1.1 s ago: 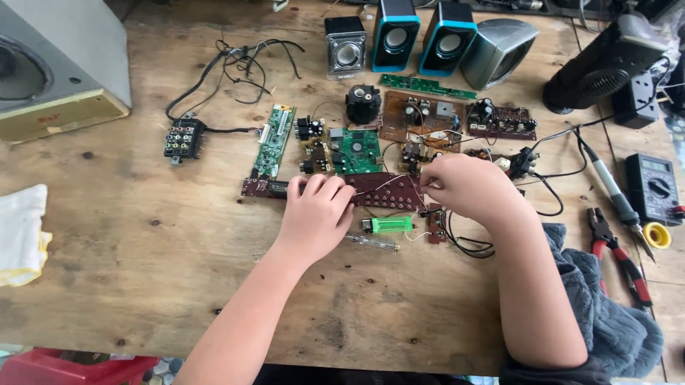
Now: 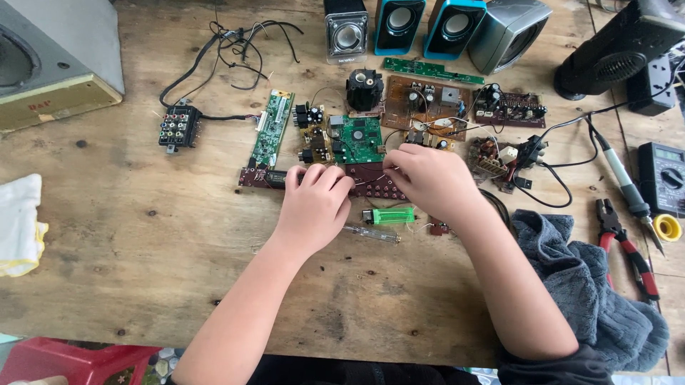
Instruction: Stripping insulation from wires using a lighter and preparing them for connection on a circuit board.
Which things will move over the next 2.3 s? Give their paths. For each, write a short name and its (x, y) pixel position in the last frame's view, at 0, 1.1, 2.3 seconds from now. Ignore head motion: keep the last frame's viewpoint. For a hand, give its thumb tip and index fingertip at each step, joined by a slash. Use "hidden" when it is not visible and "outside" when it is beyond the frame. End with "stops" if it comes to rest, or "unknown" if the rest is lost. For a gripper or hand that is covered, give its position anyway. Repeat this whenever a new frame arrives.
thin white wire: (375, 179) (389, 172) (384, 167)
long maroon circuit board: (332, 180) (332, 180) (331, 195)
left hand: (341, 194)/(347, 192) (352, 198)/(350, 198) (382, 209)/(370, 178)
right hand: (390, 174)/(392, 171) (416, 162)/(418, 162) (395, 173)/(394, 171)

